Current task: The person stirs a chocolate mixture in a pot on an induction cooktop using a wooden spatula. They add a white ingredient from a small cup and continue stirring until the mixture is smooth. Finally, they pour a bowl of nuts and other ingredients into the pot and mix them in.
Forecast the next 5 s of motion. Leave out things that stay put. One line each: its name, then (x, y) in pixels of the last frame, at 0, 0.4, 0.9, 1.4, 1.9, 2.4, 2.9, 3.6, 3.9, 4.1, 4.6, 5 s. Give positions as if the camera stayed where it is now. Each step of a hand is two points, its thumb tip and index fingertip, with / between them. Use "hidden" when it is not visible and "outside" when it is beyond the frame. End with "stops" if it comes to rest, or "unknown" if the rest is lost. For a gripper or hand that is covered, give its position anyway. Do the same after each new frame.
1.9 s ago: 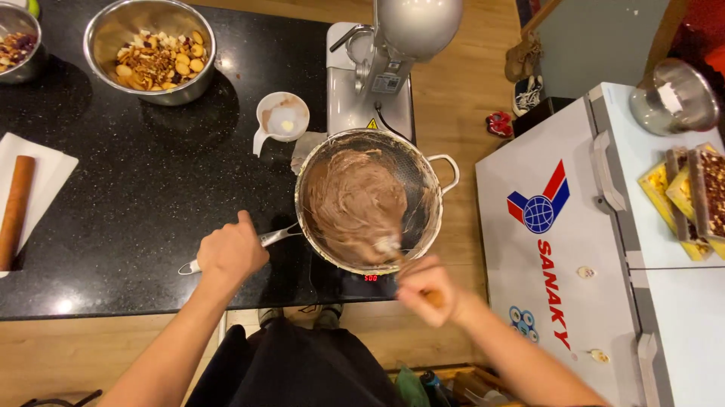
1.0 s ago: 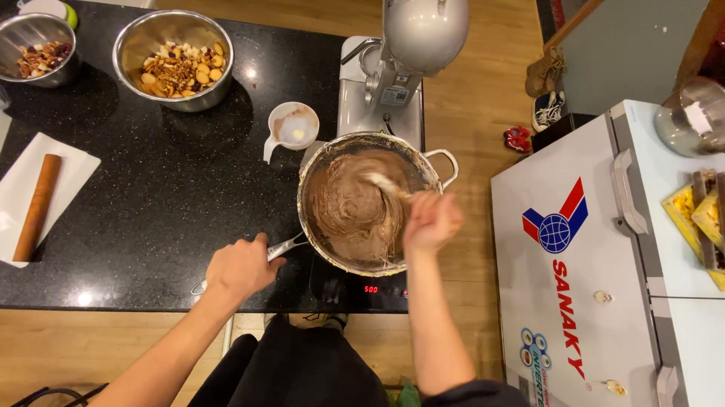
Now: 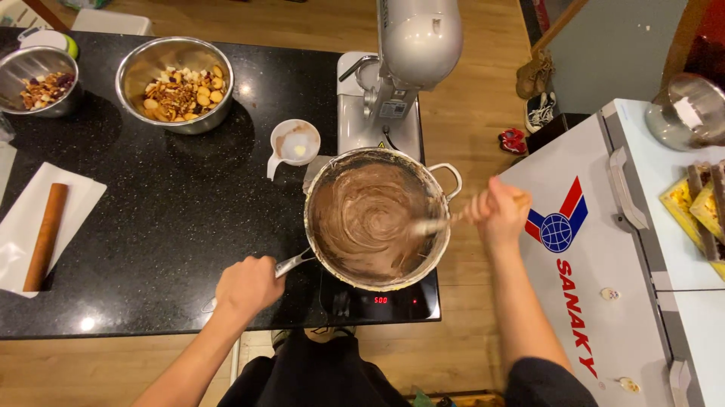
wooden spatula: (459, 218) (430, 241) (432, 241) (451, 232) (470, 211) (464, 194) (433, 207) (468, 218) (402, 250) (467, 213) (464, 222) (435, 246)
left hand: (280, 278)/(267, 279) (278, 274)/(266, 273) (281, 276)/(267, 275) (286, 279)/(270, 267) (288, 286)/(274, 264) (286, 283)/(275, 272) (285, 281)/(278, 276) (290, 282)/(273, 270) (280, 280)/(270, 274) (295, 287)/(282, 273) (303, 282)/(278, 279) (283, 279)/(269, 269)
right hand: (489, 180)/(494, 215) (466, 210)/(477, 235) (474, 208)/(480, 238) (497, 189)/(493, 227) (522, 173)/(518, 209) (520, 174)/(510, 206) (490, 208)/(466, 199) (513, 181)/(506, 217) (445, 226)/(446, 257) (499, 170)/(500, 207) (496, 178)/(505, 212) (482, 212)/(471, 232)

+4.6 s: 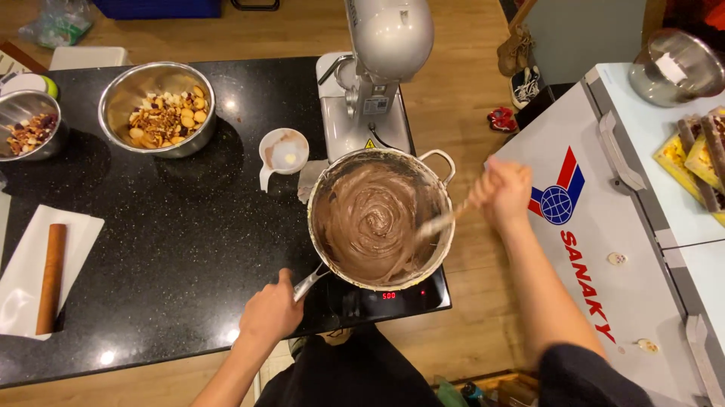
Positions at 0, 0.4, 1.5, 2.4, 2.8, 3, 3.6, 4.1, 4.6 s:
wooden spatula: (460, 209) (435, 237) (463, 200) (462, 212) (434, 288) (430, 246) (404, 264) (408, 240) (426, 246)
left hand: (310, 290)/(285, 290) (290, 290)/(275, 282) (292, 291)/(283, 283) (290, 292)/(280, 277) (283, 300)/(277, 279) (287, 295)/(281, 279) (288, 293)/(277, 267) (290, 295)/(280, 272) (284, 298)/(277, 279)
right hand: (486, 161)/(499, 193) (477, 197)/(469, 218) (518, 187)/(499, 210) (511, 184)/(505, 219) (484, 274)/(479, 304) (486, 221)/(485, 246) (429, 238)/(443, 265) (454, 218)/(455, 244) (471, 211)/(469, 228)

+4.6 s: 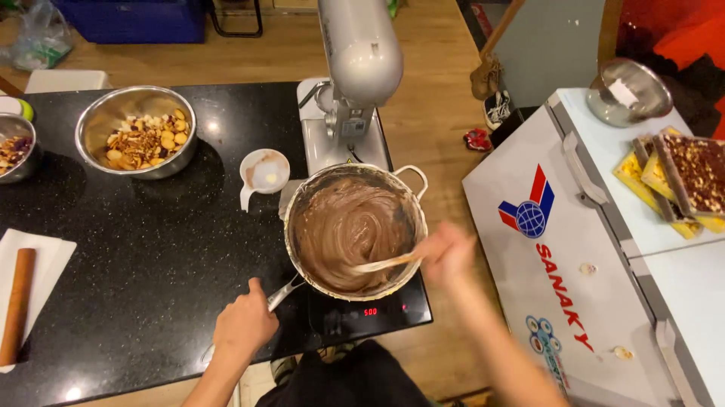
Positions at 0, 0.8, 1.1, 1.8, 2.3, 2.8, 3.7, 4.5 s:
wooden spatula: (402, 259) (401, 250) (434, 210) (436, 238) (402, 226) (440, 240) (421, 251) (432, 238)
left hand: (261, 315)/(254, 296) (264, 320)/(261, 302) (268, 317)/(261, 300) (262, 320)/(255, 304) (285, 311)/(263, 289) (377, 356)/(376, 328) (304, 315)/(287, 319) (308, 311)/(300, 329)
right hand: (444, 224)/(443, 240) (441, 234)/(439, 254) (477, 185)/(473, 218) (476, 213)/(476, 239) (463, 202)/(443, 206) (492, 225)/(472, 236) (415, 263)/(442, 284) (448, 250)/(479, 246)

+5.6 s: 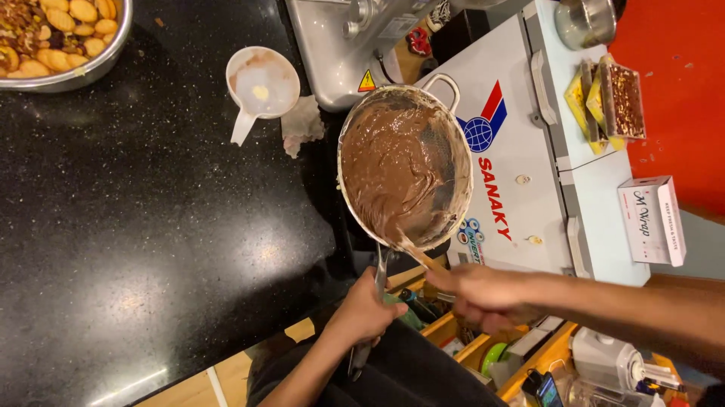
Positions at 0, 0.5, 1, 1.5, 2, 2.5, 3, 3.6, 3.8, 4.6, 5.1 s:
metal pot with long handle: (404, 168) (401, 165) (408, 174) (392, 170) (393, 189) (386, 189) (381, 185) (397, 184) (405, 182) (387, 168) (393, 166)
wooden spatula: (425, 260) (394, 177) (475, 209) (502, 163) (492, 109) (507, 132) (479, 237) (446, 248) (504, 191) (403, 122) (479, 209)
left hand: (405, 305)/(387, 289) (403, 300)/(384, 282) (397, 278)/(379, 284) (354, 266)/(322, 269) (320, 228)/(291, 227) (291, 237)/(262, 215) (284, 232)/(255, 209) (327, 266)/(283, 238) (347, 270)/(310, 255) (334, 275)/(310, 261) (333, 280)/(305, 254)
right hand: (426, 275)/(466, 312) (401, 160)/(412, 181) (495, 208)/(486, 239) (523, 143)/(515, 168) (527, 60)/(525, 91) (542, 87)/(543, 118) (528, 214)/(525, 236) (516, 243)/(504, 262) (577, 205)/(554, 223) (402, 46)/(408, 78) (507, 269)/(493, 257)

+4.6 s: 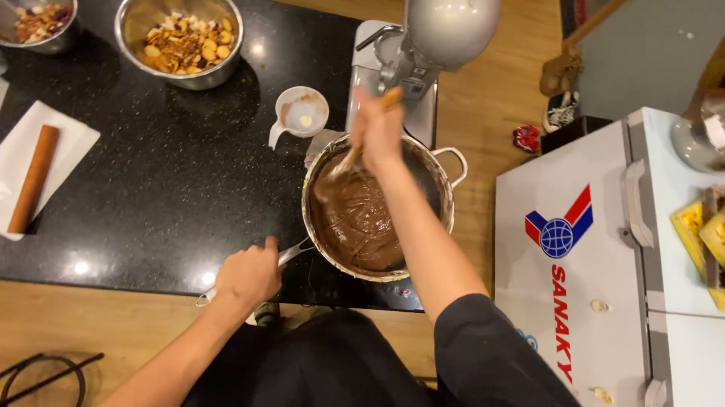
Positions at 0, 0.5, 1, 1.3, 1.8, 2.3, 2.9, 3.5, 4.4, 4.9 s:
metal pot with long handle: (377, 207) (382, 207) (380, 213) (382, 211) (379, 200) (379, 205) (384, 211) (387, 210) (395, 216) (389, 207)
wooden spatula: (355, 150) (401, 248) (423, 246) (439, 183) (416, 200) (412, 218) (421, 258) (432, 267) (457, 224) (421, 238)
left hand: (280, 271)/(270, 252) (273, 271)/(267, 243) (268, 268)/(267, 243) (279, 267)/(281, 242) (285, 269)/(277, 241) stops
right hand: (359, 89)/(363, 115) (407, 320)/(404, 305) (453, 216)/(467, 241) (496, 173)/(465, 187) (464, 188)/(451, 196) (459, 207)/(453, 232) (460, 244)/(461, 274) (462, 260)/(457, 288) (472, 184)/(488, 208) (454, 210)/(461, 237)

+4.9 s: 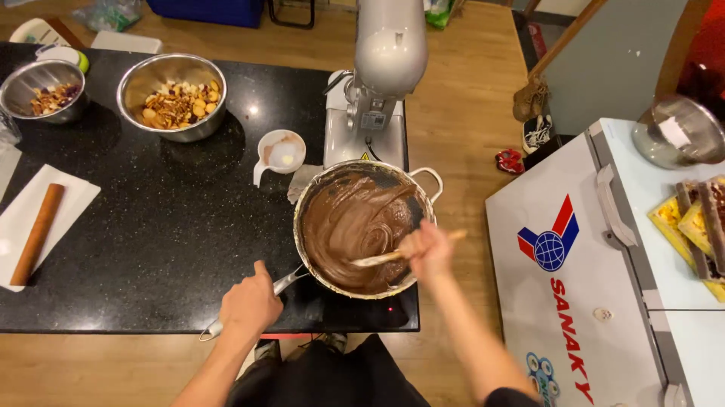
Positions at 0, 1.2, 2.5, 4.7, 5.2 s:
metal pot with long handle: (366, 230) (349, 230) (333, 232) stops
wooden spatula: (397, 254) (461, 190) (416, 276) stops
large steel mixing bowl: (171, 97) (171, 97) (172, 127) (114, 127) (128, 116)
left hand: (261, 301)/(257, 274) (273, 293)/(260, 266) (137, 152)/(149, 139) (98, 165)/(96, 164) unknown
right hand: (422, 223)/(431, 247) (557, 160)/(545, 207) (524, 320)/(464, 278) unknown

